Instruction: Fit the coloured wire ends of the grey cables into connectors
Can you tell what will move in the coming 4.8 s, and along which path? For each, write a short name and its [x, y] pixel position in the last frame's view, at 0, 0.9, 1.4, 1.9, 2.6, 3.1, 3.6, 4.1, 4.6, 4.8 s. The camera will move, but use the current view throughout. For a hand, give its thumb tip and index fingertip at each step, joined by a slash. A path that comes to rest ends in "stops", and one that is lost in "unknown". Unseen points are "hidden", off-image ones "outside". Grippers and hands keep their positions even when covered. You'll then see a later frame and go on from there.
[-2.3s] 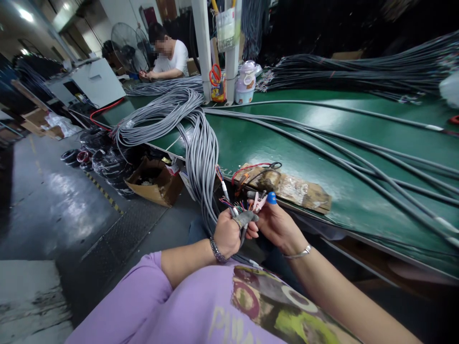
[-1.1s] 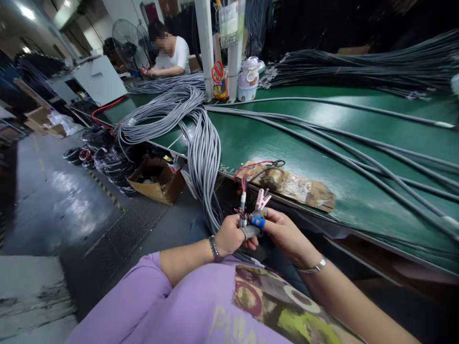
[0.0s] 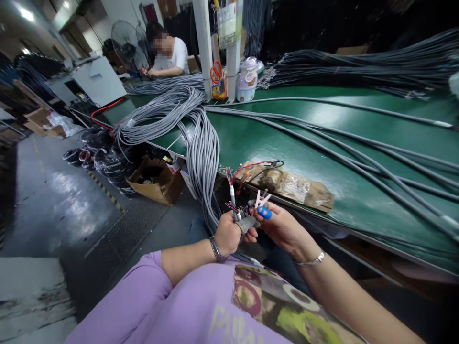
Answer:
left hand: [257, 216]/[256, 223] [262, 228]/[256, 231] [250, 216]/[250, 225] [259, 211]/[256, 217] [260, 212]/[256, 218] [255, 217]/[253, 222] [257, 209]/[255, 216] [260, 211]/[257, 218] [258, 211]/[254, 219] [255, 218]/[252, 224]
right hand: [258, 211]/[256, 214] [250, 217]/[252, 210] [256, 213]/[258, 211] [270, 192]/[249, 204] [267, 191]/[253, 208] [279, 193]/[259, 201] [268, 192]/[255, 204] [268, 190]/[255, 198] [273, 192]/[258, 200] [278, 197]/[265, 205]

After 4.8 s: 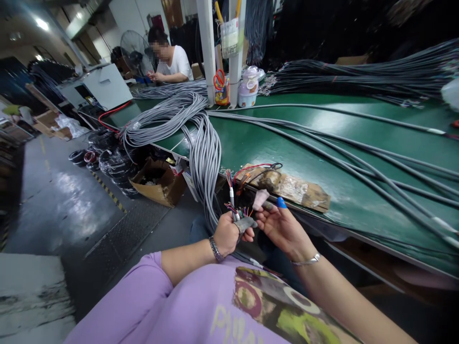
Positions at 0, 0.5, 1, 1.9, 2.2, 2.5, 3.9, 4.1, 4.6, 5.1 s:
grey cable with coloured wire ends: [236, 216] [239, 220] [246, 232] [239, 234] [230, 220] [233, 220] [238, 220] [233, 218] [238, 224] [237, 226]
left hand: [254, 217]/[252, 224] [257, 225]/[255, 218] [255, 250]/[262, 229] [238, 249]/[240, 245] [242, 216]/[241, 235] [248, 219]/[254, 217] [252, 223]/[249, 227] [247, 220]/[243, 225] [249, 230]/[246, 234] [251, 230]/[244, 236]
right hand: [277, 198]/[264, 205] [280, 223]/[276, 220] [247, 240]/[243, 234] [241, 241]/[238, 244] [259, 232]/[255, 225] [250, 231]/[252, 228] [252, 220]/[255, 223] [251, 224]/[256, 228] [246, 223]/[249, 225] [268, 214]/[263, 219]

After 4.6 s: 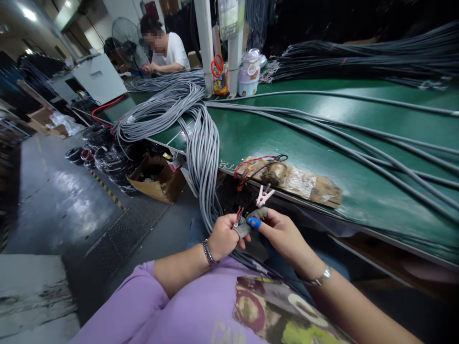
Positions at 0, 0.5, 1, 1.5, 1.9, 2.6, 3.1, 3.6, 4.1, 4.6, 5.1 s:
grey cable with coloured wire ends: [239, 222] [238, 223] [243, 229] [238, 224] [236, 220] [241, 210] [244, 210] [244, 216] [242, 211] [241, 211] [250, 224]
left hand: [251, 227]/[248, 231] [254, 228]/[245, 234] [258, 238]/[249, 243] [252, 229]/[246, 236] [251, 222]/[244, 231] [259, 213]/[253, 220] [263, 213]/[260, 220] [264, 221]/[258, 227] [261, 215]/[257, 219] [261, 215]/[255, 221] [268, 232]/[260, 238]
right hand: [248, 220]/[251, 222] [272, 211]/[266, 216] [256, 213]/[260, 219] [249, 224]/[251, 226] [252, 221]/[257, 227] [269, 186]/[254, 197] [272, 182]/[256, 195] [277, 184]/[258, 195] [275, 185]/[255, 194] [278, 184]/[258, 194] [259, 223]/[261, 225]

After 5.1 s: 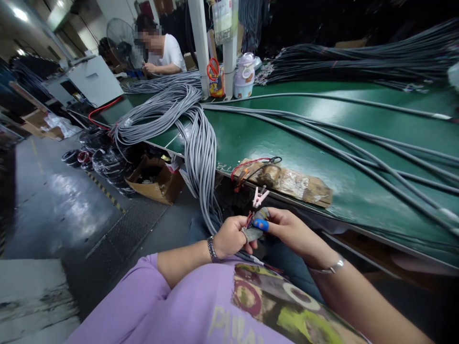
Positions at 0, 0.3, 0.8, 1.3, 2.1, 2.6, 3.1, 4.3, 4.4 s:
grey cable with coloured wire ends: [247, 225] [239, 221] [242, 214] [243, 213] [238, 210] [238, 216] [247, 227] [231, 216] [232, 216]
left hand: [264, 232]/[257, 238] [256, 223]/[250, 232] [260, 216]/[255, 222] [261, 214]/[255, 221] [256, 208]/[253, 216] [256, 216]/[251, 225] [265, 235]/[258, 241] [247, 215]/[242, 220] [248, 217]/[244, 223]
right hand: [255, 223]/[258, 225] [256, 220]/[259, 223] [270, 187]/[253, 201] [270, 185]/[252, 198] [265, 188]/[253, 197] [270, 193]/[256, 206] [253, 219]/[256, 225] [255, 215]/[256, 220] [253, 214]/[254, 218]

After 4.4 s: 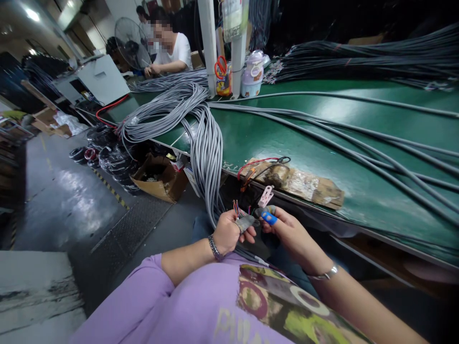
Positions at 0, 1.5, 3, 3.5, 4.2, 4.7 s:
grey cable with coloured wire ends: [238, 216] [243, 222] [246, 211] [245, 212] [242, 210] [242, 214]
left hand: [255, 217]/[250, 223] [260, 225]/[253, 231] [266, 211]/[261, 218] [265, 214]/[259, 221] [261, 207]/[256, 215] [261, 214]/[257, 222]
right hand: [260, 214]/[260, 218] [254, 218]/[256, 222] [277, 187]/[260, 199] [283, 185]/[262, 197] [271, 188]/[263, 195] [275, 194]/[263, 208]

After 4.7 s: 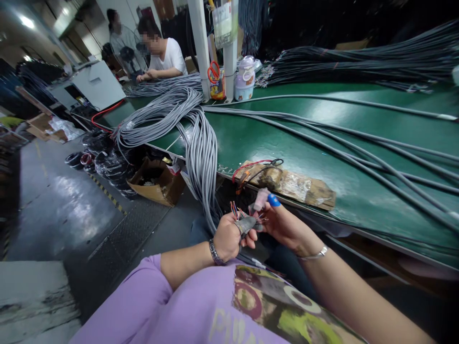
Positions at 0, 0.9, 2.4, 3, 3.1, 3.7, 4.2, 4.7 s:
grey cable with coloured wire ends: [237, 217] [249, 227] [243, 223] [240, 219] [241, 219] [235, 219] stops
left hand: [256, 217]/[252, 225] [265, 233]/[259, 240] [259, 225]/[254, 234] [258, 222]/[253, 227] [258, 221]/[253, 227] [251, 218]/[247, 226] stops
right hand: [269, 197]/[258, 211] [258, 224]/[263, 228] [263, 216]/[260, 220] [266, 218]/[260, 220] [262, 222]/[261, 223] [250, 216]/[257, 223] [247, 216]/[248, 220] [247, 215]/[255, 224]

